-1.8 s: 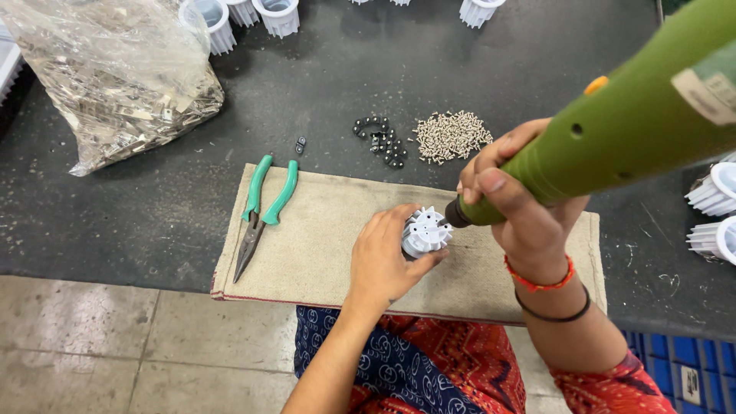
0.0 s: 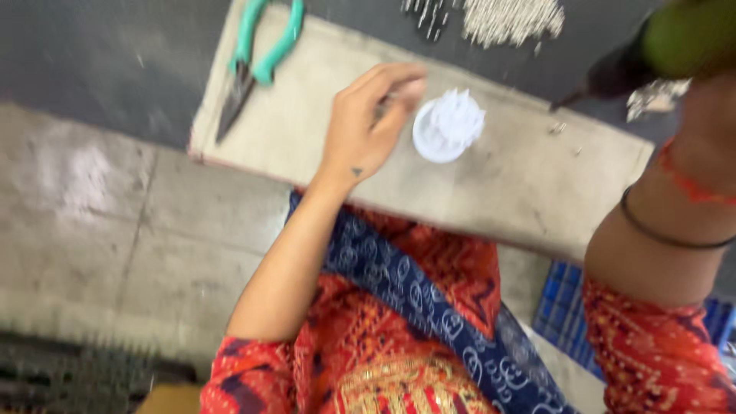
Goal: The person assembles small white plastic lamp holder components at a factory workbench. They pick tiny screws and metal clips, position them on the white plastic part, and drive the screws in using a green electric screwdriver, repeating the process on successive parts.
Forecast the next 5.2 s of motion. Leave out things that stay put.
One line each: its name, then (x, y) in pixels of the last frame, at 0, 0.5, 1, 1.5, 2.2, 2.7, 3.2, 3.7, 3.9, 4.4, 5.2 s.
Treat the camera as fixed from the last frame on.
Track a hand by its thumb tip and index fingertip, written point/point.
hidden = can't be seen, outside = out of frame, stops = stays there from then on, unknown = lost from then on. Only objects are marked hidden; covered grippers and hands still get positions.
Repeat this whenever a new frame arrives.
left hand: (417, 88)/(418, 67) outside (378, 18)/(378, 8) (441, 127)/(443, 113) (443, 128)/(443, 119) (433, 144)/(443, 130) (440, 141)/(442, 131) (443, 144)/(444, 124) (457, 160)/(449, 113) (460, 159)/(440, 102) (457, 157)/(446, 109)

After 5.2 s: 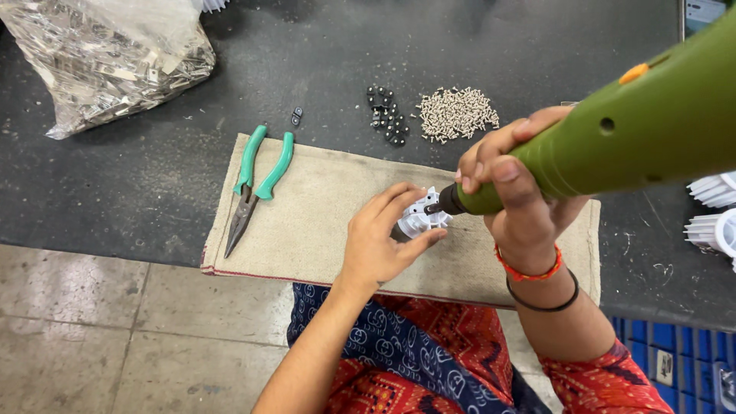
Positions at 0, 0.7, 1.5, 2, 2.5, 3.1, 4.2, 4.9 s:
green electric screwdriver: (633, 132) (627, 122) (625, 122) (631, 127) (638, 133) (658, 95) (694, 86) (619, 124)
white plastic lamp holder: (421, 215) (426, 215) (427, 214) (434, 214) (438, 299) (433, 307) (416, 216) (422, 208)
small black clamp with screws: (432, 208) (435, 208) (437, 207) (440, 207) (446, 321) hidden (421, 207) (428, 199)
left hand: (439, 231)/(422, 194) (431, 218)/(431, 198) (446, 231)/(426, 185) (435, 219)/(432, 198) (436, 240)/(431, 201) (443, 339)/(449, 316) (437, 235)/(410, 176) (440, 227)/(420, 193)
right hand: (506, 158)/(528, 136) (506, 156)/(528, 133) (515, 150)/(535, 128) (536, 142)/(553, 120) (545, 145)/(562, 122) (583, 103)/(604, 75) (574, 113)/(595, 87) (557, 129)/(571, 116)

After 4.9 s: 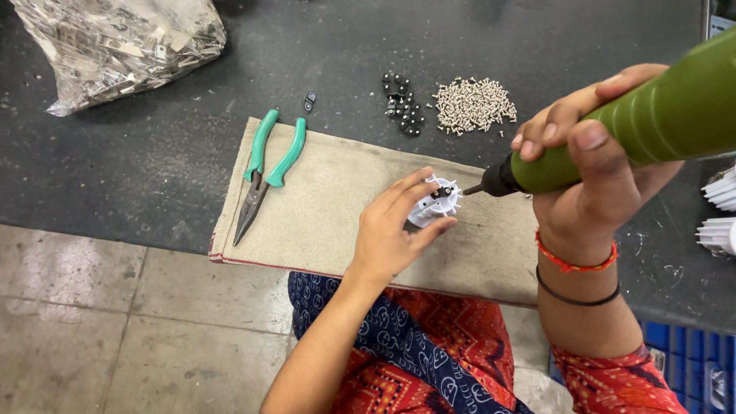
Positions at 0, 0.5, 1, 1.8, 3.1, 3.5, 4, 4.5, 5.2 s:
green electric screwdriver: (655, 121) (658, 103) (658, 100) (628, 100) (642, 44) (573, 5) outside stops
white plastic lamp holder: (434, 201) (439, 200) (436, 193) (438, 194) (435, 194) (412, 193) (411, 206) (381, 231) (388, 223)
small black clamp with screws: (440, 192) (437, 190) (436, 187) (446, 186) (439, 187) (416, 175) hidden hidden hidden
left hand: (451, 221)/(433, 185) (447, 208)/(432, 182) (447, 211)/(429, 181) (458, 216)/(440, 177) (447, 217)/(425, 165) (430, 216)/(401, 164) (425, 223)/(408, 173) (398, 243)/(379, 196) (403, 239)/(389, 188)
right hand: (590, 124)/(603, 111) (563, 134)/(581, 111) (556, 150)/(574, 120) (564, 108)/(578, 91) (560, 95)/(575, 49) (542, 163)/(545, 114) (706, 46)/outside (716, 11)/outside outside

